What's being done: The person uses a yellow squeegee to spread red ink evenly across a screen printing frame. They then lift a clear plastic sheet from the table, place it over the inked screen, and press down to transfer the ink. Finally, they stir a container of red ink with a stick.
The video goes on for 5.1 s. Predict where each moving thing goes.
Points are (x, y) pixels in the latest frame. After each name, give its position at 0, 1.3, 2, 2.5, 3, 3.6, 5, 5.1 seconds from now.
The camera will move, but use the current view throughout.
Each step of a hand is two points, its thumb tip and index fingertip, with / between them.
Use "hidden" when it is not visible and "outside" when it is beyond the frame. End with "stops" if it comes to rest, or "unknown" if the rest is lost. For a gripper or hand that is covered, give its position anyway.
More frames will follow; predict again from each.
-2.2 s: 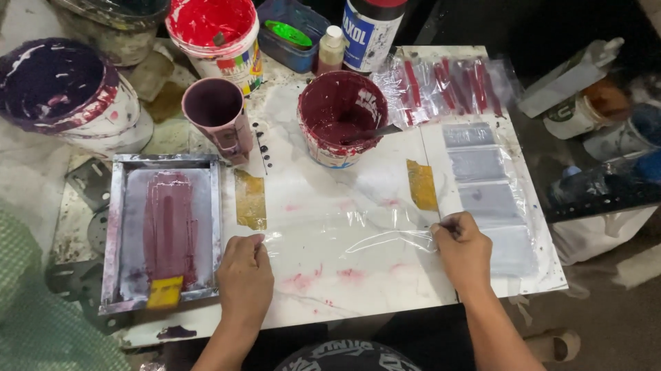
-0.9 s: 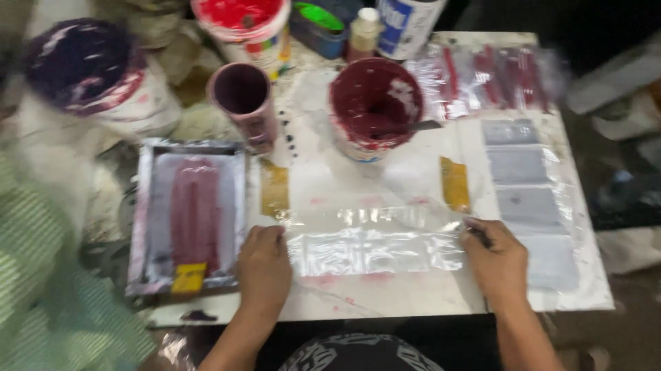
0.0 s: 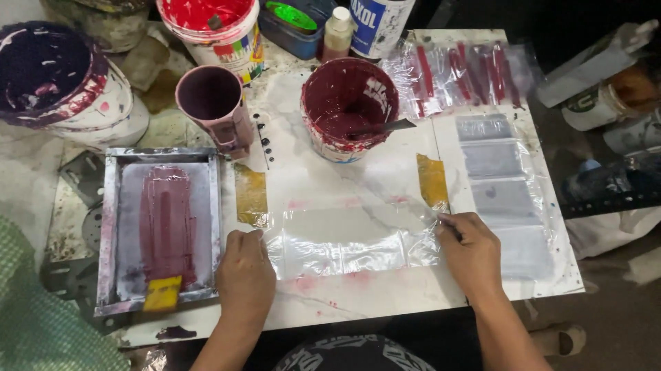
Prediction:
left hand: (256, 241)/(259, 234) (257, 238)/(256, 233) (255, 240)/(255, 235) (242, 249)/(255, 233) (284, 243)/(275, 225) (303, 259)/(293, 228) (305, 268)/(283, 238) (304, 268)/(282, 239)

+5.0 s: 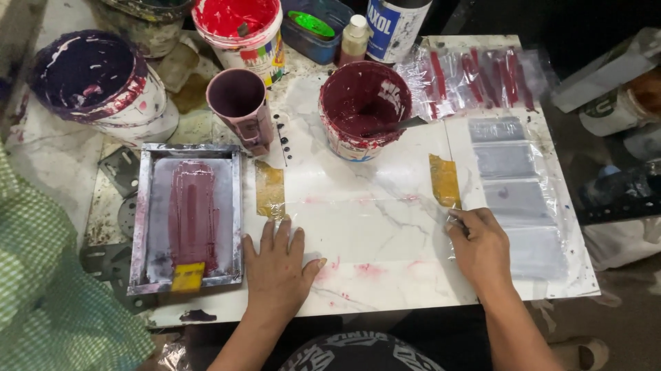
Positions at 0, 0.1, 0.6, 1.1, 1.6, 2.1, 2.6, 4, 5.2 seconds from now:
right hand: (453, 226)/(452, 214) (454, 226)/(452, 212) (459, 224)/(468, 200) (427, 241)/(436, 220) (430, 243)/(440, 220) (423, 242)/(432, 220) (427, 241)/(433, 219) stops

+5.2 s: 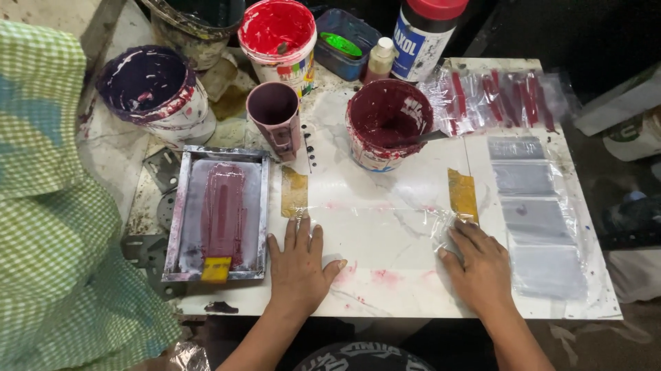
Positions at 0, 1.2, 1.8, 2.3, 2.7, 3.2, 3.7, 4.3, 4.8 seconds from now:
white tub of maroon ink: (387, 125) (387, 125) (387, 125) (385, 128) (398, 130) (407, 135) (401, 162) (412, 192) (407, 190)
dark stirring stick: (419, 139) (419, 139) (419, 139) (419, 139) (419, 139) (419, 139) (426, 208) (438, 223) (437, 240)
left hand: (340, 260)/(317, 227) (367, 170)/(346, 152) (410, 172)/(346, 141) (389, 169)/(347, 132) (353, 157)/(355, 140) (342, 126)/(382, 127) (342, 145)/(376, 135) (364, 156)/(398, 160) (362, 155)/(393, 154)
right hand: (445, 251)/(452, 230) (444, 242)/(449, 218) (418, 168)/(422, 147) (417, 169)/(415, 146) (416, 171)/(417, 152) (426, 188)/(419, 181) (433, 249)/(471, 207) (424, 242)/(431, 211) (433, 250)/(429, 234)

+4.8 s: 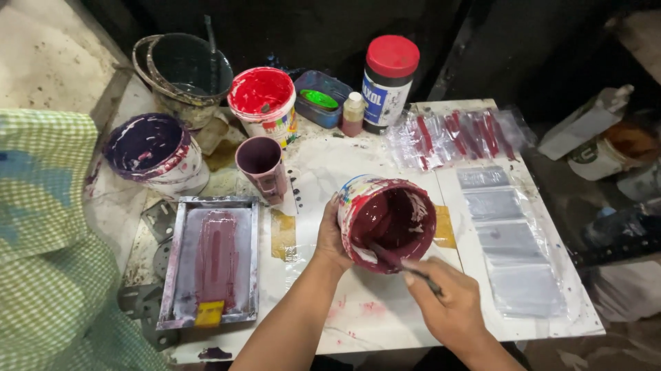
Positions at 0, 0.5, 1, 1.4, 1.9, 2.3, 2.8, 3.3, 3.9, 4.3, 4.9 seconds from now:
dark stirring stick: (405, 267) (440, 254) (417, 241) (446, 218) (436, 247) (421, 234) (428, 235) (411, 219) (385, 234) (409, 226) (413, 223)
left hand: (340, 195)/(369, 191) (339, 193)/(365, 194) (349, 197)/(375, 198) (346, 197)/(374, 200) (341, 200)/(367, 199) (342, 200)/(369, 202) (338, 198)/(364, 200) (345, 200)/(374, 205) (341, 197)/(373, 199) (337, 199)/(362, 203) (342, 201)/(364, 205)
right hand: (407, 277)/(403, 262) (424, 265)/(421, 254) (400, 273)/(397, 255) (414, 254)/(412, 237) (408, 283)/(404, 266) (402, 269)/(399, 251) (424, 267)/(422, 257) (402, 266)/(399, 247) (397, 271)/(392, 255) (414, 267)/(417, 249) (412, 264)/(411, 245)

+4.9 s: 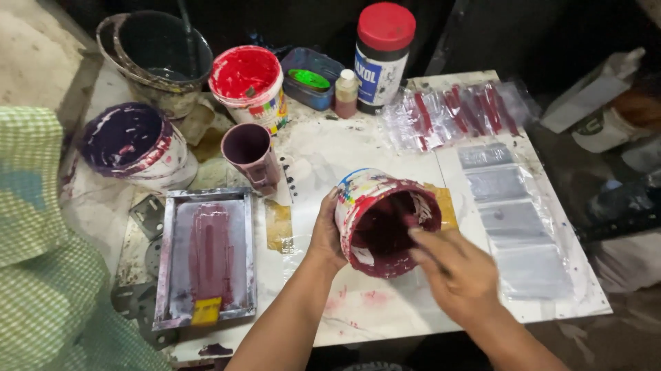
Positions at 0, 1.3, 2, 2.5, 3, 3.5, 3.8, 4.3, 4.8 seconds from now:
white tub of maroon ink: (387, 222) (381, 218) (381, 220) (381, 221) (377, 217) (377, 220) (376, 220) stops
dark stirring stick: (419, 235) (432, 257) (424, 280) (419, 259) (397, 277) (414, 264) (412, 267) (400, 279) (408, 271)
left hand: (338, 189)/(362, 191) (332, 187)/(358, 185) (331, 187)/(356, 190) (332, 188)/(354, 190) (327, 185)/(355, 188) (329, 189)/(355, 193) (328, 188)/(353, 193) (328, 188)/(351, 191) (324, 189)/(345, 196)
right hand: (416, 254)/(413, 234) (448, 277)/(443, 262) (438, 301)/(433, 288) (425, 273)/(422, 261) (410, 302)/(405, 284) (418, 277)/(416, 263) (415, 281)/(412, 272) (414, 313)/(410, 295) (414, 288)/(410, 279)

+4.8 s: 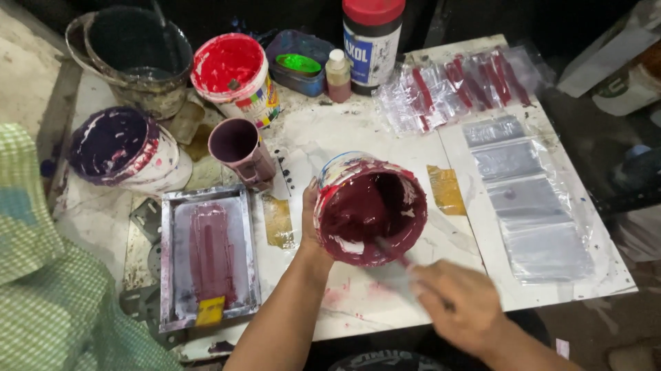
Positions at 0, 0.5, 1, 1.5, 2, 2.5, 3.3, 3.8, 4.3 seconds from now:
white tub of maroon ink: (371, 208) (374, 207) (379, 210) stops
dark stirring stick: (408, 266) (395, 277) (407, 255) (425, 244) (428, 243) (423, 252) (442, 224) (427, 256) (443, 236)
left hand: (318, 182)/(342, 187) (322, 178)/(345, 181) (328, 180)/(354, 181) (330, 178)/(359, 178) (328, 179)/(356, 181) (331, 176)/(357, 179) (333, 172)/(360, 175) (333, 175)/(357, 177) (331, 177)/(354, 180)
right hand: (415, 284)/(411, 274) (411, 311)/(408, 290) (413, 266)/(407, 255) (433, 252)/(427, 247) (433, 259)/(433, 242) (428, 264)/(421, 252) (452, 250)/(447, 230) (436, 268)/(426, 256) (452, 258)/(450, 247)

